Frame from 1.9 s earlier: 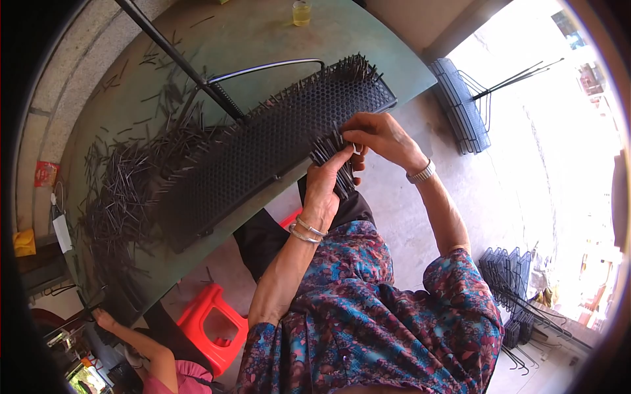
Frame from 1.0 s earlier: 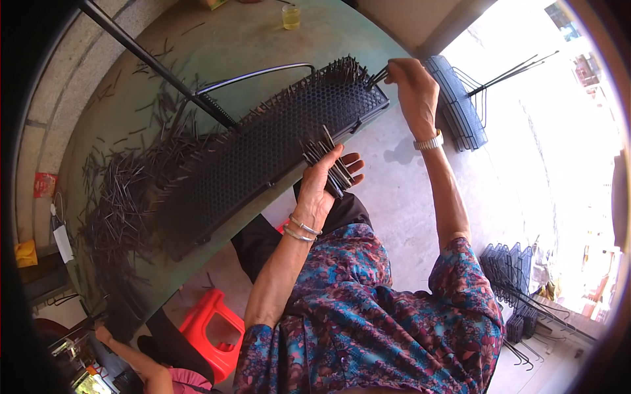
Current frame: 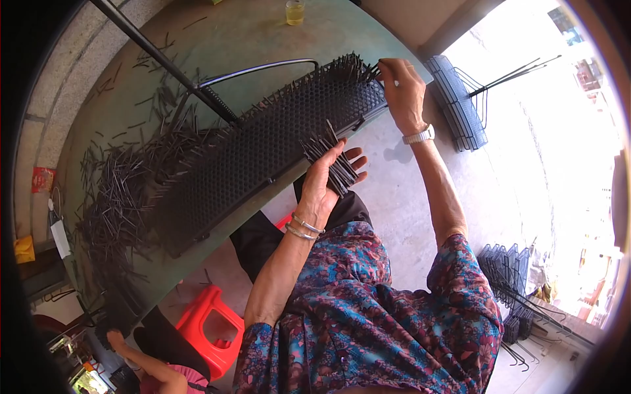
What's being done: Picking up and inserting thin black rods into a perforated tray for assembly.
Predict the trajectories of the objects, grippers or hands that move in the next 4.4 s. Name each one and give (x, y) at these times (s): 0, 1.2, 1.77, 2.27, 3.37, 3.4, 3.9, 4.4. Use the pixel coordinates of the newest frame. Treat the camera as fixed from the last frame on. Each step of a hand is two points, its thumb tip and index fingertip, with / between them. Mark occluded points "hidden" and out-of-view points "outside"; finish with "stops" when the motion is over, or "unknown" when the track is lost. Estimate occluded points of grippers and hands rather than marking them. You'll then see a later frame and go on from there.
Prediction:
few thin black rods: hidden hidden hidden (357, 147) (370, 78) stops
right hand: (383, 67)/(384, 64) (378, 71)/(379, 69) (352, 115)/(349, 113) (365, 124)/(364, 126) (380, 71)/(380, 69) (379, 72)/(379, 69) stops

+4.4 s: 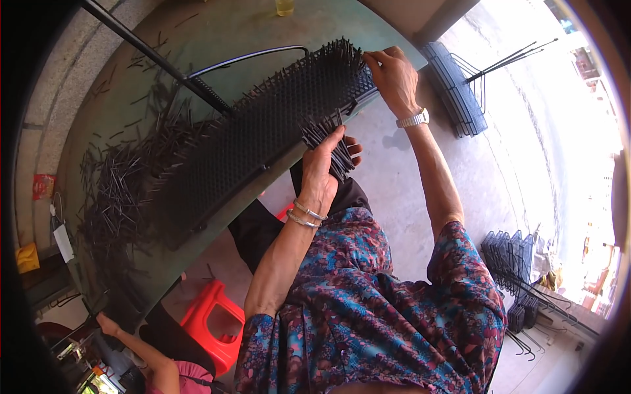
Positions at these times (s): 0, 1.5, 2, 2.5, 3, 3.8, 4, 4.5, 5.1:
thin black rod: hidden hidden hidden hidden (341, 124) (368, 62) (366, 66) hidden hidden
few thin black rods: hidden hidden hidden hidden hidden hidden hidden (343, 126) (379, 73)
left hand: (340, 128)/(342, 130) (331, 128)/(334, 129) (333, 127)/(337, 131) (338, 128)/(340, 131) (347, 130)/(348, 132) (340, 127)/(344, 131) (347, 128)/(349, 132) (357, 134)/(357, 134) (334, 126)/(338, 127)
right hand: (366, 59)/(367, 54) (394, 54)/(391, 55) (376, 60)/(375, 57) (372, 65)/(374, 61) (352, 115)/(349, 114) (379, 58)/(378, 54) (376, 62)/(373, 57) (351, 122)/(353, 123) (399, 66)/(401, 66)

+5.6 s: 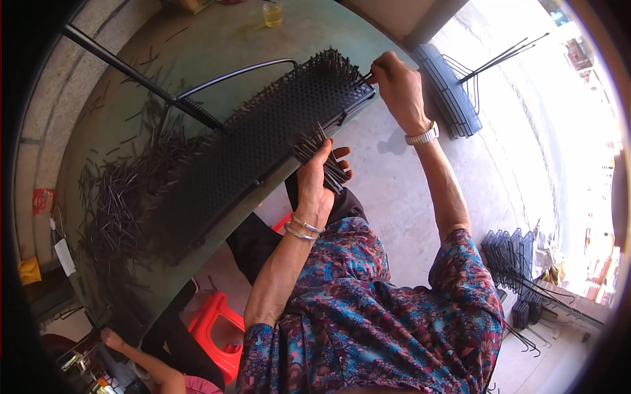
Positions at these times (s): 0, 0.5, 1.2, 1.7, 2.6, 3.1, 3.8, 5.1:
few thin black rods: hidden hidden hidden (353, 144) (375, 78) (372, 80) (363, 83) hidden
left hand: (326, 140)/(331, 141) (330, 139)/(334, 142) (337, 140)/(342, 143) (347, 143)/(349, 145) (332, 144)/(337, 141) (333, 143)/(337, 144) (337, 144)/(338, 146) (324, 137)/(331, 136)
right hand: (378, 68)/(379, 68) (359, 67)/(361, 64) (350, 103)/(349, 98) (359, 120)/(358, 122) (392, 68)/(399, 73) (391, 68)/(393, 73) (370, 69)/(373, 72) (367, 76)/(366, 78)

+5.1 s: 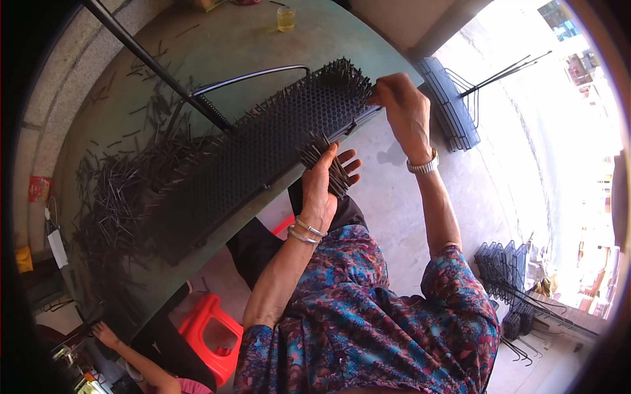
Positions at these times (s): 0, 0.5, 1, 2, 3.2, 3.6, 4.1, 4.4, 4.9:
few thin black rods: (367, 98) (360, 72) (355, 75) (352, 77) hidden hidden hidden hidden hidden
few thin black rods: hidden hidden hidden hidden (354, 79) (337, 66) (332, 67) (328, 70) hidden
right hand: (380, 88)/(379, 90) (372, 65)/(371, 67) (369, 68)/(369, 67) (356, 75)/(356, 68) (364, 68)/(363, 68) (347, 55)/(345, 54) (343, 55)/(342, 53) (334, 63)/(332, 60) (329, 62)/(327, 55)

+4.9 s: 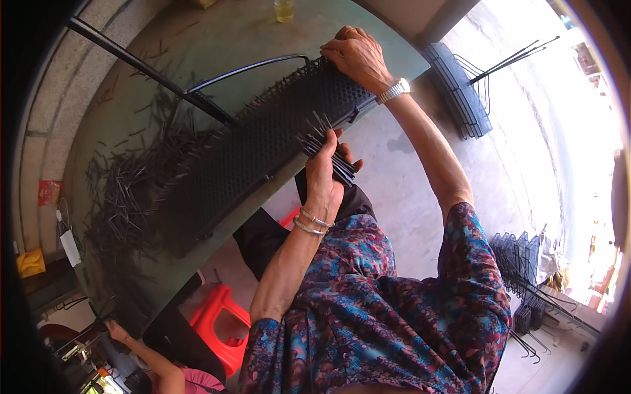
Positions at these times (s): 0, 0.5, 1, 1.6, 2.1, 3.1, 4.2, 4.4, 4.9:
few thin black rods: hidden (332, 132) (356, 79) (343, 56) (330, 58) hidden hidden hidden hidden
few thin black rods: hidden hidden hidden hidden hidden hidden (347, 136) (351, 117) (359, 61)
left hand: (330, 131)/(339, 131) (337, 130)/(346, 130) (331, 130)/(341, 133) (329, 133)/(335, 134) (329, 130)/(340, 133) (343, 129)/(350, 132) (346, 134)/(351, 135) (337, 133)/(343, 135) (333, 134)/(340, 132)
right hand: (327, 50)/(325, 42) (337, 119)/(337, 121) (364, 70)/(364, 70) (352, 47)/(352, 45) (336, 52)/(335, 49) (336, 122)/(339, 121) (349, 117)/(347, 119) (364, 92)/(362, 92) (364, 50)/(364, 47)

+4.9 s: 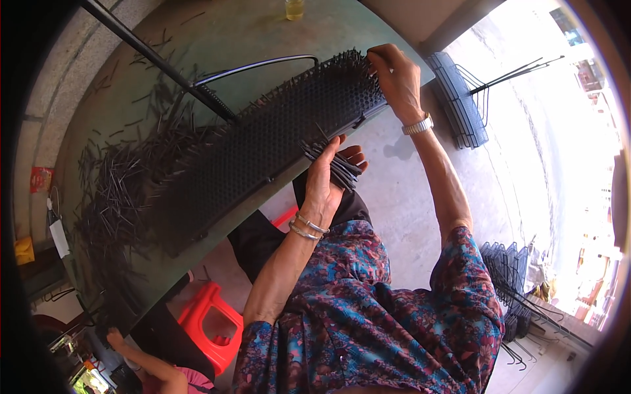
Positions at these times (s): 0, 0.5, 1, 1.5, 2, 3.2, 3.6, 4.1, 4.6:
left hand: (336, 138)/(343, 137) (334, 136)/(343, 136) (331, 139)/(340, 139) (336, 139)/(348, 144) (342, 138)/(356, 144) (342, 136)/(356, 142) (345, 136)/(358, 145) (343, 141)/(349, 142) (346, 139)/(350, 143)
right hand: (374, 56)/(373, 54) (375, 57)/(374, 54) (369, 57)/(368, 52) (364, 60)/(362, 55) (364, 69)/(360, 64) (366, 70)/(365, 63) (358, 91)/(357, 81) (391, 74)/(393, 73) (375, 80)/(378, 71)

